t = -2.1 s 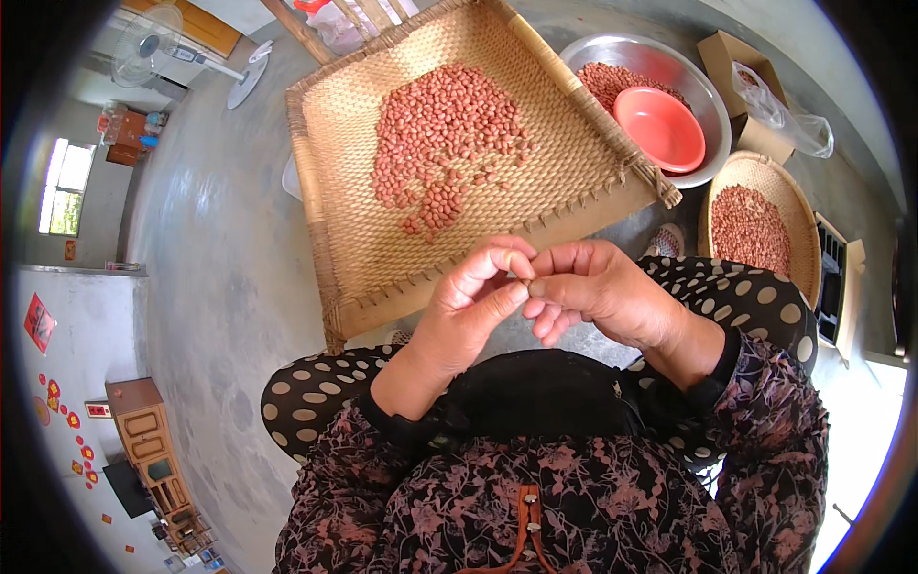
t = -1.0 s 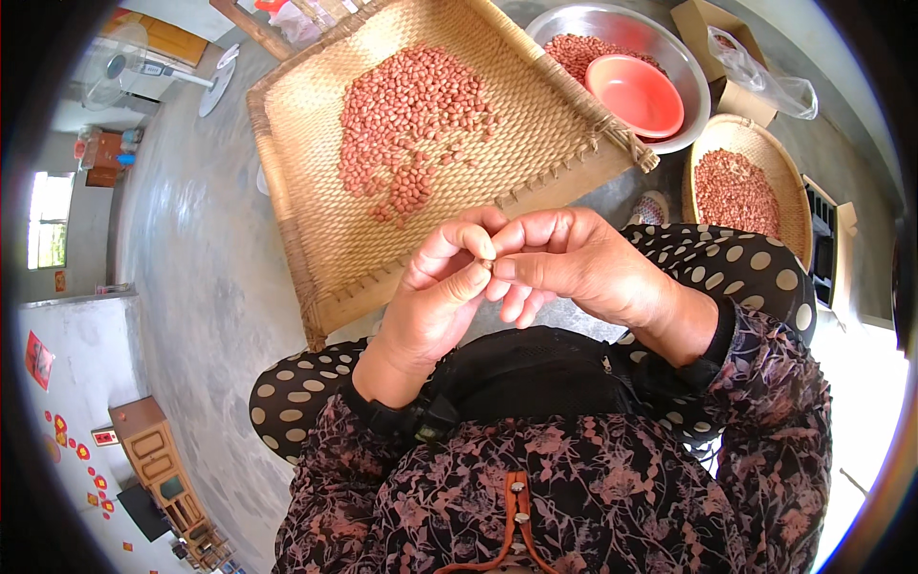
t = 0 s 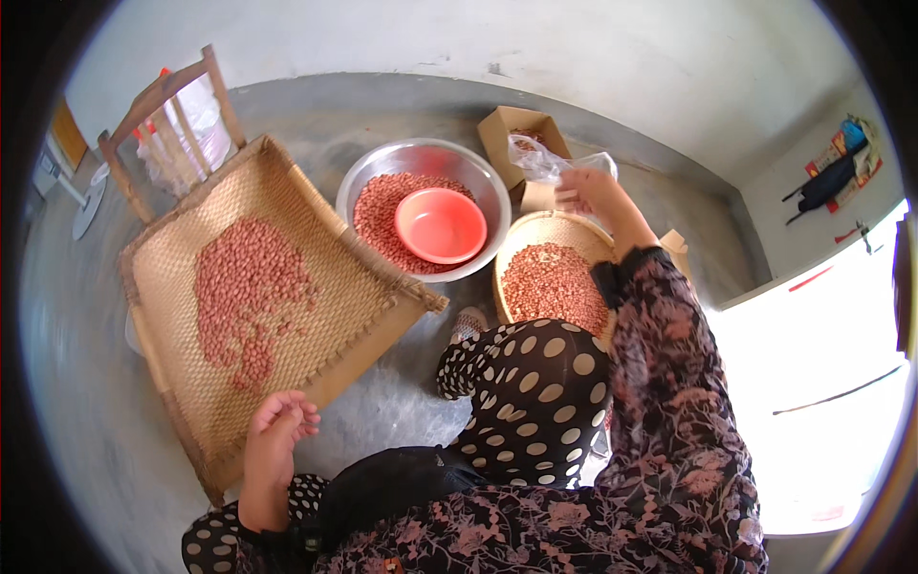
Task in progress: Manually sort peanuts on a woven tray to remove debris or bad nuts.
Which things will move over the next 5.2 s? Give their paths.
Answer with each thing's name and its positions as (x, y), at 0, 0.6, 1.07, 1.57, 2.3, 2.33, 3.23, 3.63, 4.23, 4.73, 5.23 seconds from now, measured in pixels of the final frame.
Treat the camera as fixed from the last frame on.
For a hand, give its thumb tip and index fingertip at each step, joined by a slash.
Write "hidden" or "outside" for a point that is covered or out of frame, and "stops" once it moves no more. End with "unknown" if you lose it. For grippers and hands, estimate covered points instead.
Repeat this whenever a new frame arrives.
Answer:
pile of red shelled peanuts: (248, 291) (248, 287) (257, 262) (253, 269) (267, 259) (267, 260) (261, 266) stops
left hand: (295, 409)/(302, 397) (255, 360)/(247, 334) (305, 325)/(271, 293) (331, 352)/(317, 313) (259, 299)/(262, 292) (259, 301)/(262, 294) (235, 321)/(236, 316) (239, 321)/(240, 318) (295, 360)/(300, 353) (263, 335)/(307, 351) (238, 345)/(244, 338)
right hand: (566, 175)/(558, 176) (430, 495)/(401, 485) (407, 464)/(391, 448) (412, 479)/(376, 459) (415, 467)/(382, 444) (414, 468)/(381, 446) (409, 466)/(384, 449) (406, 466)/(392, 453) (342, 392)/(332, 384) (350, 346)/(324, 377) (338, 439)/(334, 452)

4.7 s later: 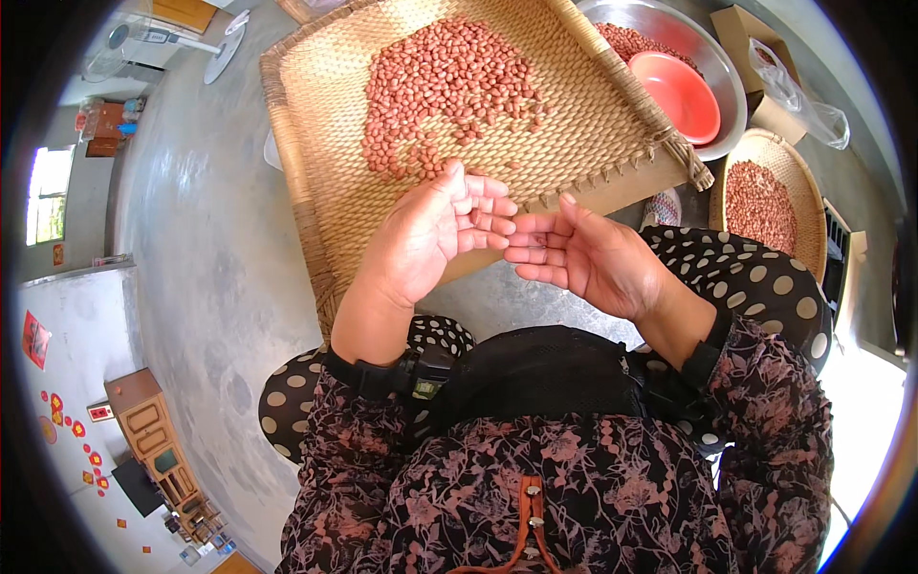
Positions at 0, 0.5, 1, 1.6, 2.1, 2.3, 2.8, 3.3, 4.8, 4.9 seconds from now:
left hand: (449, 160)/(504, 191) (397, 175)/(407, 169) (415, 183)/(410, 164) (400, 168)/(404, 163) (400, 172)/(397, 170) (449, 183)/(448, 181) (450, 153)/(452, 148) (454, 152)/(453, 149) (440, 228)/(396, 193) (442, 233)/(396, 198)
right hand: (564, 197)/(518, 228) (520, 314)/(507, 329) (517, 349)/(507, 363) (514, 358)/(507, 373) (516, 332)/(509, 349) (542, 252)/(517, 277) (536, 247)/(516, 279) (538, 243)/(517, 273) (524, 287)/(514, 310) (524, 288)/(515, 310)

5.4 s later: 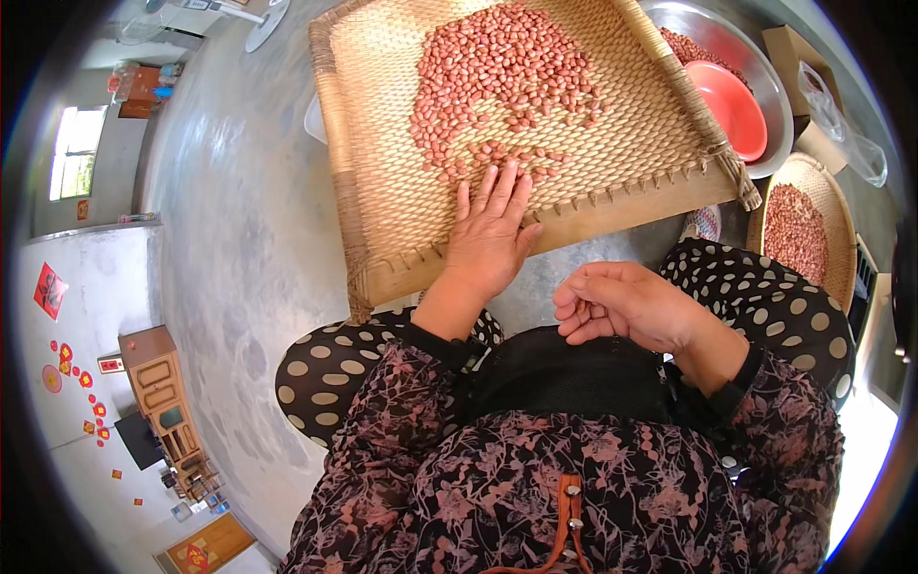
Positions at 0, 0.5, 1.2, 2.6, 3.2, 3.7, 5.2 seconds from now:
left hand: (533, 227)/(521, 177) (455, 200)/(452, 192) (428, 194)/(431, 178) (459, 172)/(466, 162) (419, 179)/(424, 140) (416, 177)/(413, 130) (411, 138)/(414, 133)

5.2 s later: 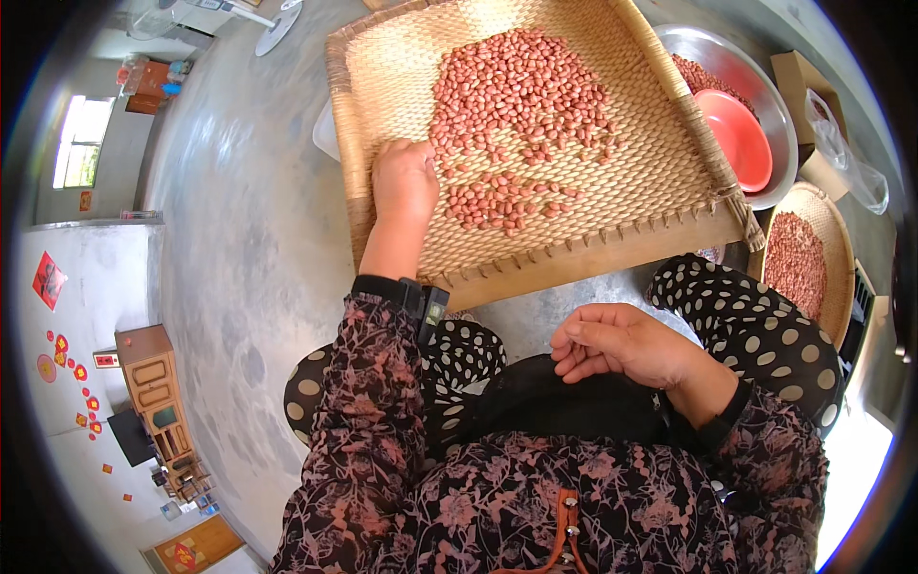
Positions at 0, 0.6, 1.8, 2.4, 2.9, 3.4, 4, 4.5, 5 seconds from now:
small handful of reject peanuts: hidden hidden (613, 301) (617, 290) (620, 291) (623, 292) (623, 290) stops
left hand: (428, 161)/(432, 157) (425, 165)/(426, 165) (437, 162)/(443, 155) (466, 136)/(470, 133) (603, 269)/(599, 260) (434, 149)/(445, 138) (500, 129)/(509, 122) (518, 130)/(527, 122) (510, 131)/(513, 127)
right hand: (572, 326)/(560, 348) (579, 305)/(566, 326) (610, 272)/(594, 292) (617, 264)/(596, 284) (628, 255)/(598, 274) (623, 266)/(604, 284) (624, 260)/(602, 281) stops

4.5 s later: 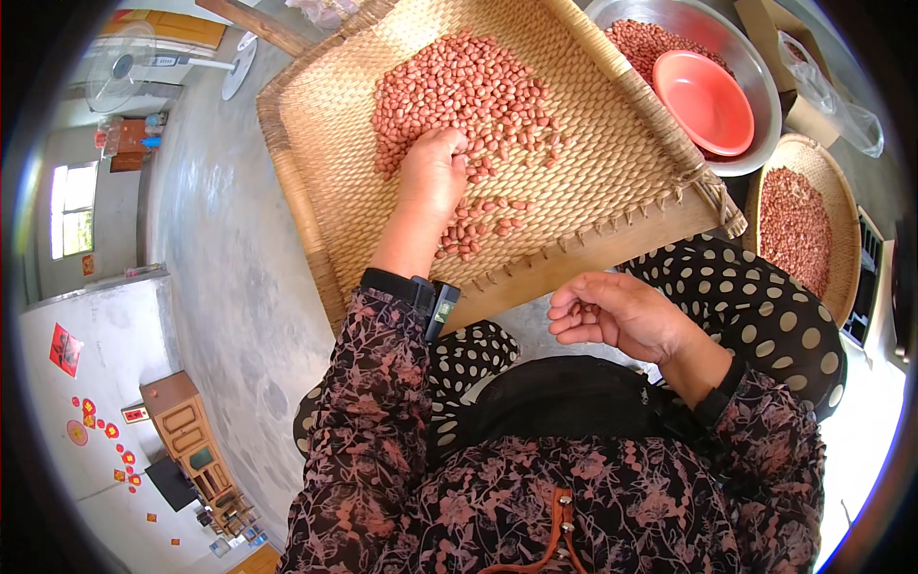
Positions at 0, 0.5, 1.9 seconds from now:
small handful of reject peanuts: (584, 310) (579, 307) (588, 290)
left hand: (458, 157)/(464, 147) (450, 159)/(452, 155) (511, 194)/(492, 148)
right hand: (579, 280)/(559, 305) (573, 279)/(554, 304) (586, 256)/(560, 281)

